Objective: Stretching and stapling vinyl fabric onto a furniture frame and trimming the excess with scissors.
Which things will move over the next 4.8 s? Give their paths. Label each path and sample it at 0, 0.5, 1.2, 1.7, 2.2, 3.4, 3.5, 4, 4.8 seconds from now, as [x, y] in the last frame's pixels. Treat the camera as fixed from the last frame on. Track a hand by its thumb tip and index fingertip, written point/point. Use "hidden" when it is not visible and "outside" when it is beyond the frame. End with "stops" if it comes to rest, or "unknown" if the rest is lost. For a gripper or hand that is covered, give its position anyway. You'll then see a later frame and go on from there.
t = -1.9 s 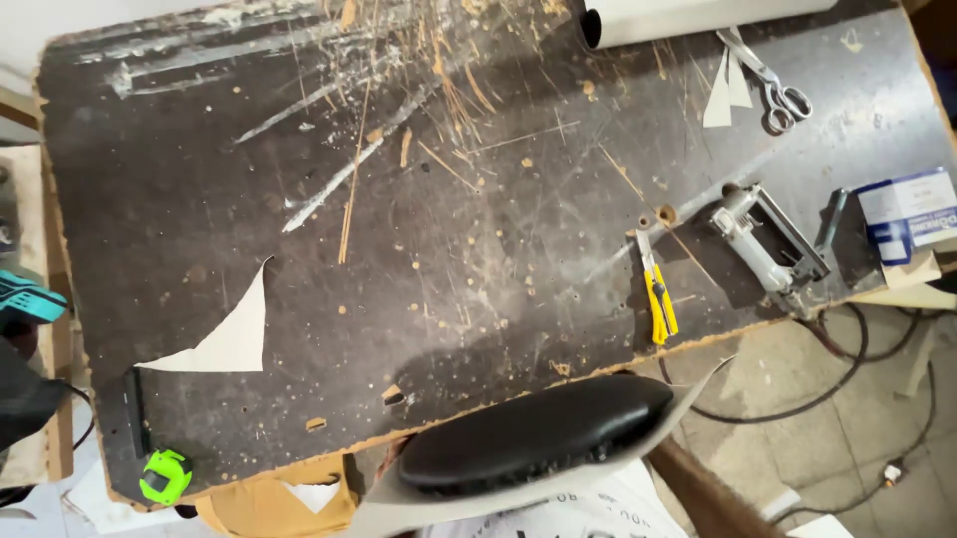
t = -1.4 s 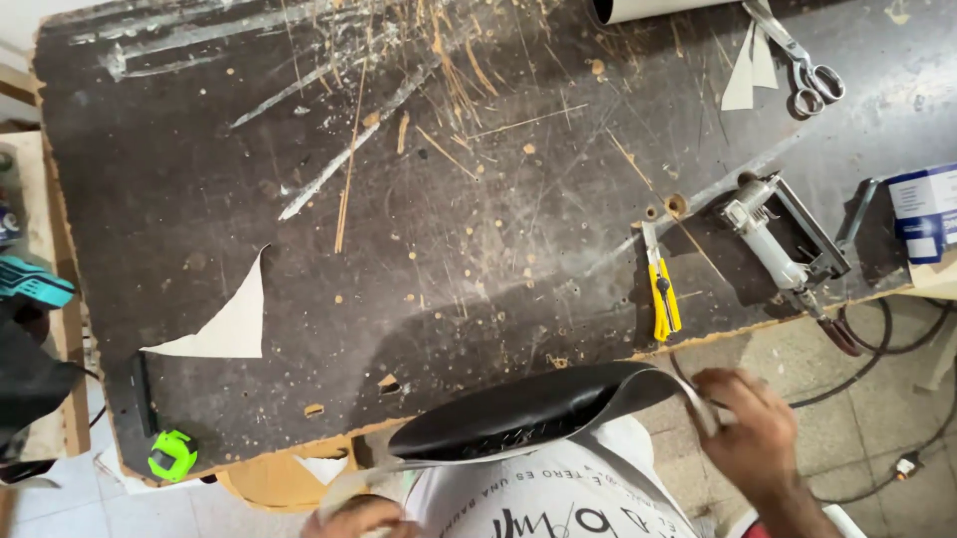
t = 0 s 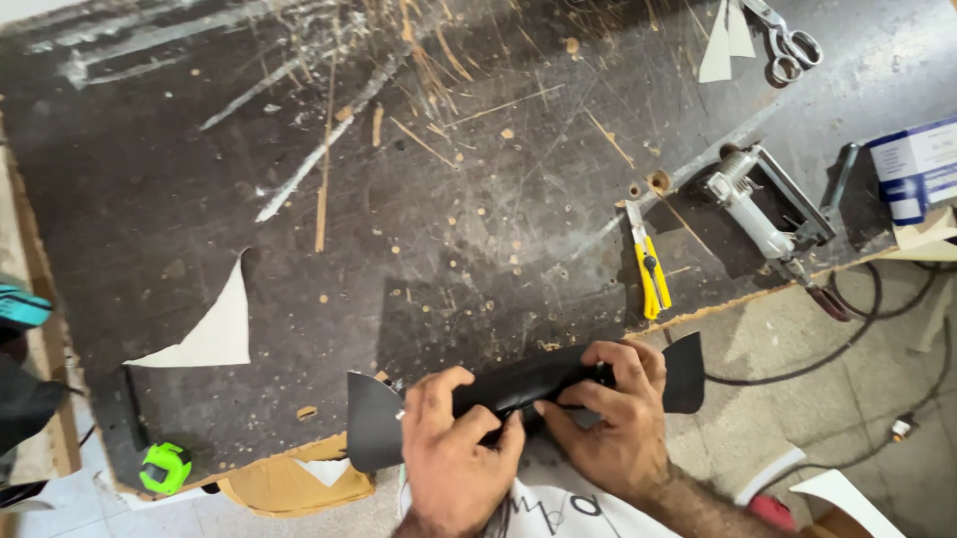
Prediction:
black padded chair panel with vinyl cover: [523, 392] [526, 383] [527, 384] [551, 371] [543, 377] [503, 397] [500, 399] [479, 404] [526, 393]
pneumatic staple gun: [764, 208] [764, 208] [764, 208] [764, 208] [765, 199] [655, 430] [644, 428] [630, 427] [756, 252]
left hand: [512, 410]/[492, 433] [530, 421]/[500, 435] [498, 412]/[476, 440] [489, 424]/[541, 394] [500, 429]/[547, 398] [475, 449]/[502, 422] [475, 448]/[498, 422] [451, 442]/[472, 436] [529, 434]/[523, 374]
right hand: [536, 400]/[566, 402] [565, 410]/[582, 398] [568, 391]/[595, 392] [564, 382]/[614, 357] [736, 231]/[760, 181] [667, 470]/[661, 428] [660, 470]/[658, 440] [653, 474]/[657, 444] [752, 289]/[751, 241]

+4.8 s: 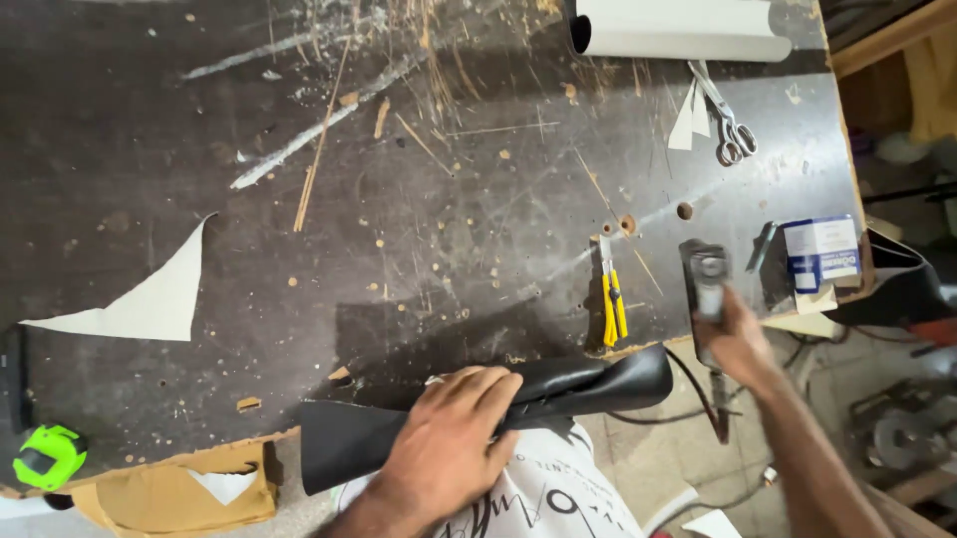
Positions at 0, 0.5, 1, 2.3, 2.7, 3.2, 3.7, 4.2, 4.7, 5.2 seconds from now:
black padded chair panel with vinyl cover: [516, 395] [518, 374] [452, 375] [411, 310] [404, 311] [385, 226] [414, 269] [368, 285] [457, 272] [454, 268]
pneumatic staple gun: [707, 296] [660, 282] stops
yellow utility knife: [612, 299] [612, 299] [612, 299] [612, 299] [612, 299] [612, 299] [612, 299] [675, 221] [721, 220] [721, 220]
large metal scissors: [724, 117] [724, 117] [724, 117] [724, 117] [724, 117] [724, 117] [724, 117] [724, 117] [714, 127] [672, 292]
left hand: [516, 434]/[514, 376] [522, 382]/[474, 348] [388, 279]/[358, 279] [354, 347]/[275, 312] [427, 327]/[347, 294] [400, 305]/[372, 273] [382, 400]/[387, 393] [473, 385]/[458, 363] [532, 377]/[517, 375] [458, 383]/[469, 386]
right hand: [701, 328]/[702, 287] [649, 335]/[653, 320] [537, 489]/[524, 465] [510, 282]/[512, 300] [473, 301]/[478, 298] [419, 356]/[408, 343] [571, 344]/[580, 317] [669, 233]/[675, 212] [714, 163]/[719, 162] [666, 325]/[657, 316]

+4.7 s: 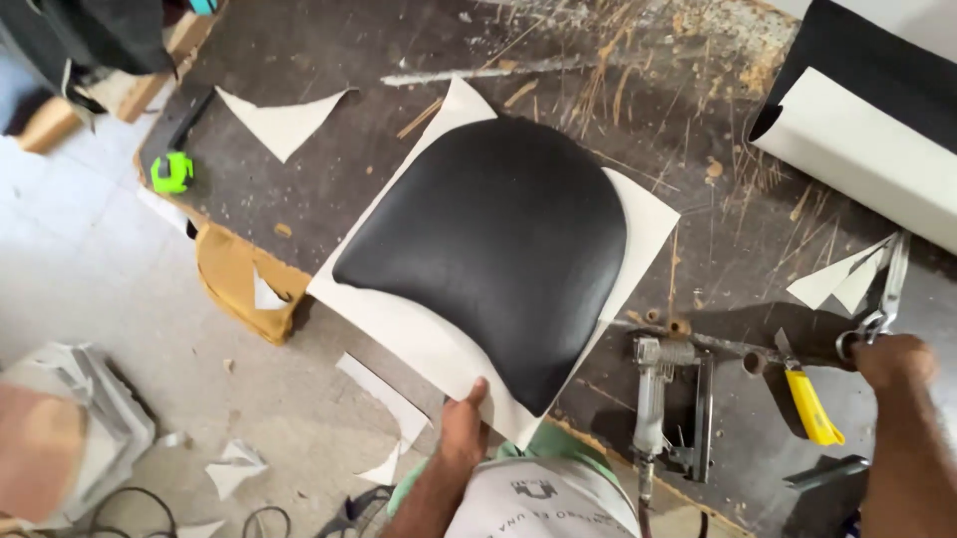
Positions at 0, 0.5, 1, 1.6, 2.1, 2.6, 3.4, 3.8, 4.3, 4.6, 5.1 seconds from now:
black padded chair panel with vinyl cover: [496, 251] [505, 244] [489, 265] [490, 259] [487, 263] [488, 260] [489, 261] [487, 267] [486, 267] [484, 266] [491, 278]
large metal scissors: [885, 306] [656, 396] outside [532, 499] [528, 486] [532, 485] [521, 478] [494, 471] [461, 456] [460, 443] [477, 437]
long white-backed vinyl strip: hidden hidden hidden hidden hidden hidden [433, 366] [425, 374] [424, 375] [421, 377] [427, 388]
left hand: [487, 380]/[483, 373] [433, 339]/[443, 353] [448, 394]/[449, 385] [508, 437]/[510, 435] [506, 439]/[507, 434] [507, 438]/[510, 436] [506, 441]/[510, 443] [494, 453]/[499, 450] [487, 461]/[491, 460] [475, 469]/[481, 468] [483, 488]/[488, 485]
right hand: [860, 348]/[871, 353] [638, 437]/[638, 423] outside outside [535, 537]/[572, 530] [548, 532]/[572, 527] [538, 527]/[558, 517] [510, 511]/[526, 512] [478, 482]/[492, 486] [485, 473]/[512, 487] [505, 477]/[525, 471]

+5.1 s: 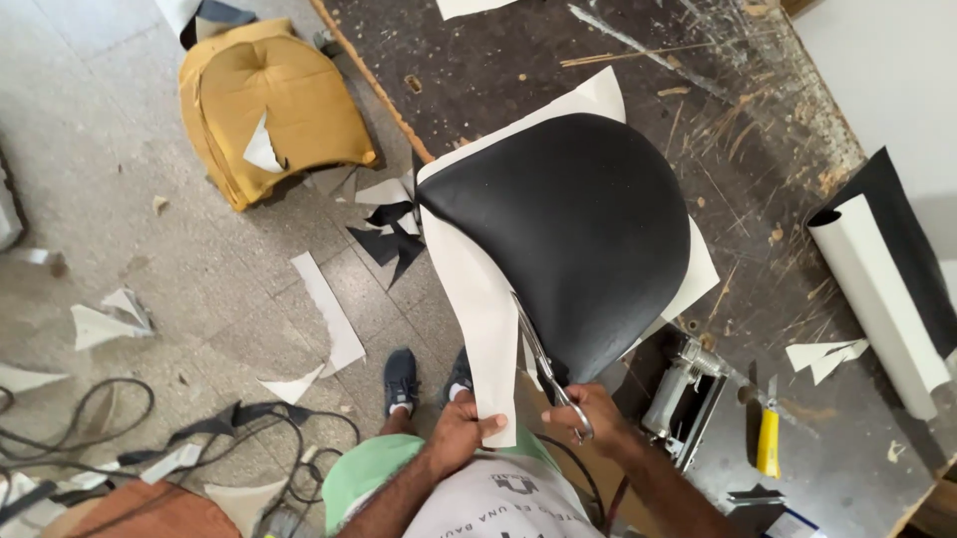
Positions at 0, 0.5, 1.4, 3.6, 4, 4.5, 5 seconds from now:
black padded chair panel with vinyl cover: [571, 239] [570, 238] [572, 238] [567, 252] [555, 241] [550, 249] [635, 217]
large metal scissors: [546, 368] [545, 347] [525, 291] [759, 294] [786, 336] stops
long white-backed vinyl strip: [478, 311] [473, 310] [453, 304] hidden hidden hidden hidden
left hand: [505, 421]/[506, 421] [483, 420]/[487, 417] [455, 427]/[465, 423] [417, 362]/[416, 356] [499, 270]/[504, 260] [482, 291]/[486, 303] [592, 240]/[563, 239]
right hand: [542, 416]/[563, 416] [542, 393]/[567, 393] [533, 341]/[556, 332] [743, 322]/[749, 331] [644, 305]/[651, 293] [560, 326]/[585, 298] [647, 278]/[687, 237]

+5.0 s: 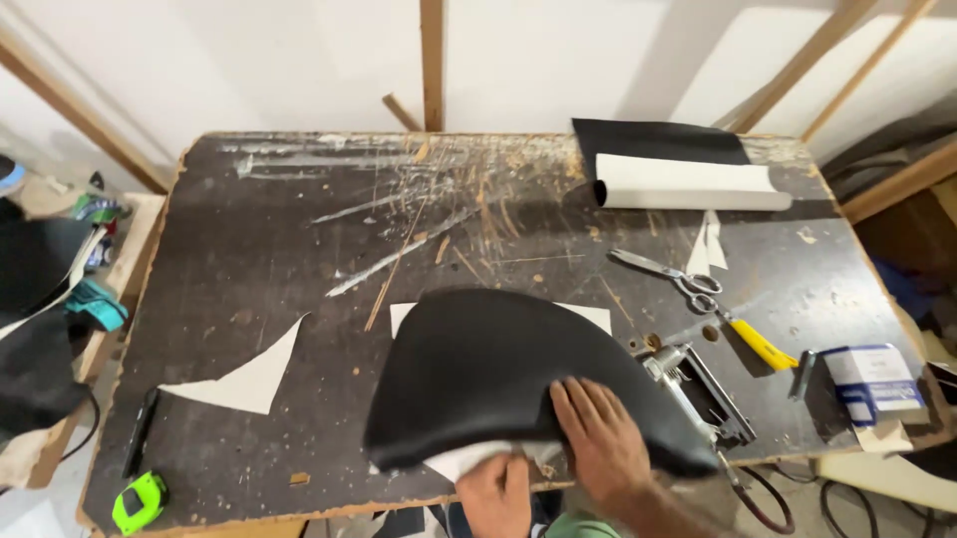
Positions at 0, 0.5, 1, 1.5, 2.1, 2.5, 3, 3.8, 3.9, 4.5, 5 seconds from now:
black padded chair panel with vinyl cover: [516, 381] [507, 411] [504, 415] [511, 396] [512, 395] [509, 400] [504, 412] [506, 417] [508, 411] stops
pneumatic staple gun: [694, 395] [694, 395] [694, 395] [694, 395] [694, 395] [694, 395] [694, 395] [692, 387] [689, 400] [595, 290] [573, 297]
left hand: [515, 456]/[502, 488] [541, 360]/[536, 396] [483, 323]/[484, 330] [517, 337]/[512, 326] [518, 325]/[508, 316] [513, 332]/[506, 330] [507, 328]/[497, 333] [509, 332]/[504, 328] stops
right hand: [571, 433]/[556, 387] [593, 385]/[562, 358] [551, 401]/[511, 456] [545, 328]/[544, 319] [520, 325]/[520, 318] [519, 323]/[526, 324] [516, 322]/[528, 328] [658, 338]/[662, 318] [660, 392]/[694, 364] [569, 252]/[602, 293] [548, 273]/[560, 298]

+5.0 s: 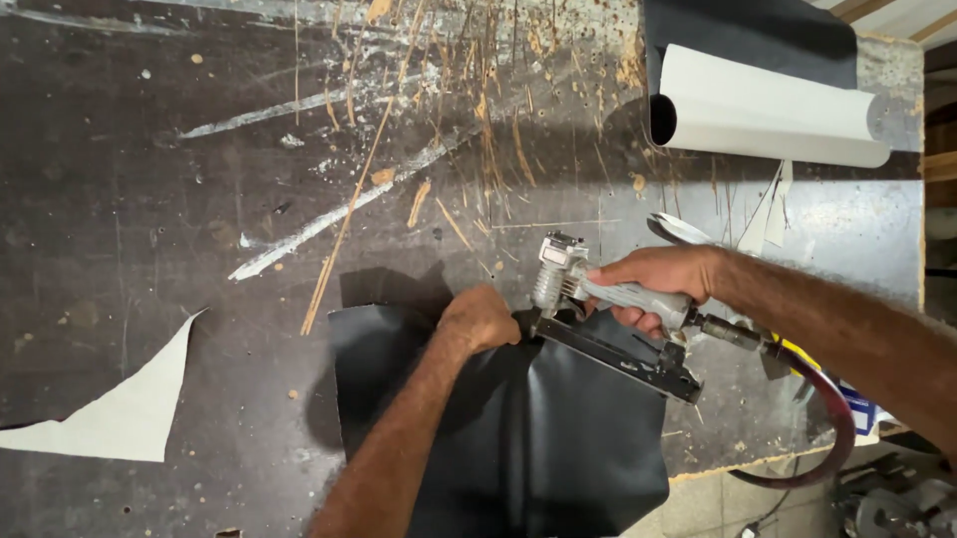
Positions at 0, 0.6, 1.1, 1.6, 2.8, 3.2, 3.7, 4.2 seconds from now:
black padded chair panel with vinyl cover: [505, 426] [507, 428] [513, 421] [595, 467] outside outside outside outside
pneumatic staple gun: [616, 314] [612, 307] [733, 336] [789, 410] stops
left hand: [523, 341]/[504, 321] [514, 336]/[495, 318] [541, 329]/[514, 344] [586, 470]/[539, 404] outside outside outside outside
right hand: [588, 276]/[596, 311] [578, 266]/[596, 306] [716, 353]/[746, 320] [700, 434]/[688, 376] outside outside outside outside

